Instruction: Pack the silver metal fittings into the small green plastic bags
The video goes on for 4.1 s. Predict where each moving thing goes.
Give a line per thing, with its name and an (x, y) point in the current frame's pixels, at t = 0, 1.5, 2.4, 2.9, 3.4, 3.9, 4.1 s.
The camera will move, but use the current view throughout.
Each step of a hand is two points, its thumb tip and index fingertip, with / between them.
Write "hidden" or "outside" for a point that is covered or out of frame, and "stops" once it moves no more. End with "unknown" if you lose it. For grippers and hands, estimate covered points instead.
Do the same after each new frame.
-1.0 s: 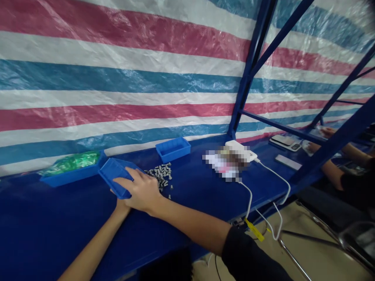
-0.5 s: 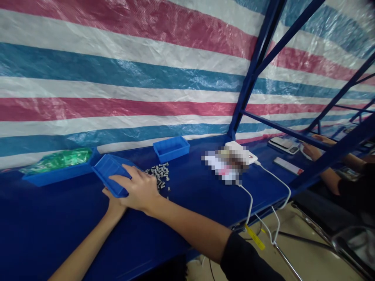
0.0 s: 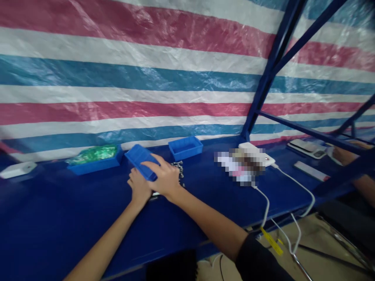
blue plastic bin: (142, 161) (139, 143) (139, 156) (139, 155) (140, 152) stops
blue plastic bin: (186, 148) (185, 148) (177, 150) stops
blue plastic bin: (96, 163) (96, 163) (96, 163) (96, 163) (96, 163) (84, 168) (84, 169)
left hand: (150, 172)/(143, 167) (141, 154)/(151, 150) (146, 160)/(156, 153) (149, 159)/(156, 154) (148, 159)/(154, 155) (112, 161)/(111, 159) (108, 169)/(104, 168)
right hand: (144, 176)/(141, 164) (179, 157)/(182, 151) (166, 164)/(165, 151) (162, 166)/(162, 152) (162, 165)/(156, 155) (162, 164)/(153, 154) (164, 162)/(156, 152)

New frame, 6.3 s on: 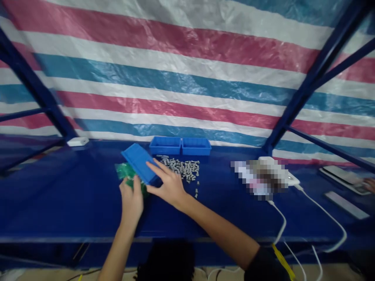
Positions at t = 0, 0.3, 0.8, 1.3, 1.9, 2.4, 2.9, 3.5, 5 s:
blue plastic bin: (141, 162) (149, 155) (165, 140) (146, 151) (126, 138) (136, 144) stops
bunch of green plastic bags: (129, 176) (137, 175) (143, 176) (146, 179) (146, 179) (146, 179) (146, 179) (136, 185) (140, 176)
pile of silver metal fittings: (183, 168) (183, 168) (183, 168) (183, 168) (183, 168) (183, 168) (183, 168) (178, 182) (169, 182)
left hand: (136, 176)/(135, 174) (138, 180)/(129, 176) (140, 183)/(126, 169) (146, 169)/(152, 163) (133, 150)/(139, 149) (138, 147)/(143, 148) unknown
right hand: (146, 187)/(147, 163) (154, 178)/(154, 156) (173, 153)/(181, 139) (170, 149)/(173, 141) (186, 142)/(184, 140) (212, 142)/(209, 142) (203, 151)/(203, 146) (178, 192)/(186, 170) (179, 162)/(179, 162)

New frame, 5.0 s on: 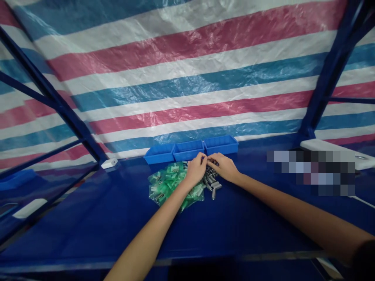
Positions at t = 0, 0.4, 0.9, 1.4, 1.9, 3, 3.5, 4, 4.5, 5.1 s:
left hand: (207, 158)/(208, 161) (202, 155)/(205, 154) (211, 167)/(209, 163) (213, 169)/(211, 167) (213, 170)/(211, 168) (216, 170)/(213, 164) (219, 174)/(212, 167) (217, 170)/(216, 162) (217, 169)/(215, 168) (210, 159)/(210, 162)
right hand: (208, 162)/(208, 163) (207, 160)/(204, 157) (209, 155)/(209, 159) (209, 151)/(211, 154) (207, 159)/(210, 156) (217, 165)/(218, 160) unknown

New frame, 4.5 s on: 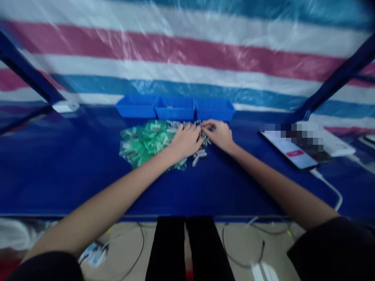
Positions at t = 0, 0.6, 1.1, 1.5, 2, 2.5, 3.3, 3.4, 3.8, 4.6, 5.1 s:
silver metal fitting: hidden (198, 118) (194, 120) (210, 111) hidden hidden hidden hidden hidden hidden hidden
silver metal fitting: hidden hidden hidden hidden hidden (203, 124) (197, 121) (197, 118) (195, 120) (215, 113) hidden
left hand: (202, 136)/(200, 134) (197, 121)/(196, 125) (193, 118)/(192, 128) (202, 129)/(201, 132) (207, 139)/(203, 140) (202, 126)/(200, 129) (197, 121)/(194, 130) (198, 119)/(198, 130) (193, 117)/(195, 131) (207, 138)/(207, 139) (205, 139)/(201, 141)
right hand: (204, 128)/(201, 125) (199, 115)/(199, 112) (194, 123)/(192, 118) (210, 113)/(208, 113) (211, 122)/(210, 117) (205, 126)/(205, 125) (199, 126)/(196, 112) (200, 124)/(197, 109) (198, 122)/(196, 119) (215, 110)/(214, 117) (221, 104)/(219, 97)

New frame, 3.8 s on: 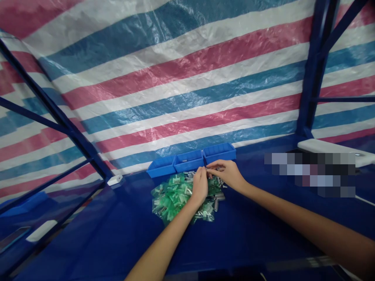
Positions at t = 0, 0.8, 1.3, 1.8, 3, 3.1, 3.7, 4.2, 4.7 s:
silver metal fitting: (206, 169) (221, 157) hidden hidden hidden hidden hidden hidden hidden
silver metal fitting: hidden hidden hidden hidden (208, 168) (208, 168) (214, 162) (223, 158) hidden
left hand: (204, 166)/(209, 177) (221, 180)/(222, 181) (220, 181)/(218, 184) (216, 174)/(216, 179) (208, 168)/(209, 173) (206, 168)/(209, 172) (214, 172)/(213, 169) (222, 181)/(220, 181) (222, 180)/(220, 182)
right hand: (209, 170)/(207, 168) (220, 156)/(221, 161) (222, 151)/(219, 145) (221, 169)/(220, 169) (211, 175)/(207, 167) (210, 174)/(207, 167) (215, 163)/(214, 163) (222, 157)/(224, 158) (220, 157)/(218, 151)

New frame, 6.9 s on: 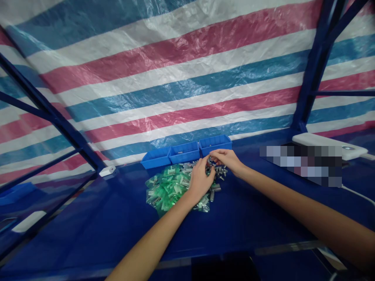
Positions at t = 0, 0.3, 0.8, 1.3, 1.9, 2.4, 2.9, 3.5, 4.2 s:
left hand: (213, 167)/(212, 155) (213, 168)/(214, 160) (216, 175)/(214, 171) (195, 156)/(199, 154) (211, 174)/(207, 172) (217, 195)/(213, 183) (220, 195)/(218, 190) (199, 153)/(201, 156) (199, 154)/(204, 159)
right hand: (211, 153)/(210, 155) (215, 150)/(215, 152) (214, 151)/(210, 146) (209, 173)/(207, 161) (213, 168)/(208, 165) (212, 166)/(209, 165) (212, 168)/(209, 165) (204, 159)/(201, 156) (206, 159)/(201, 154)

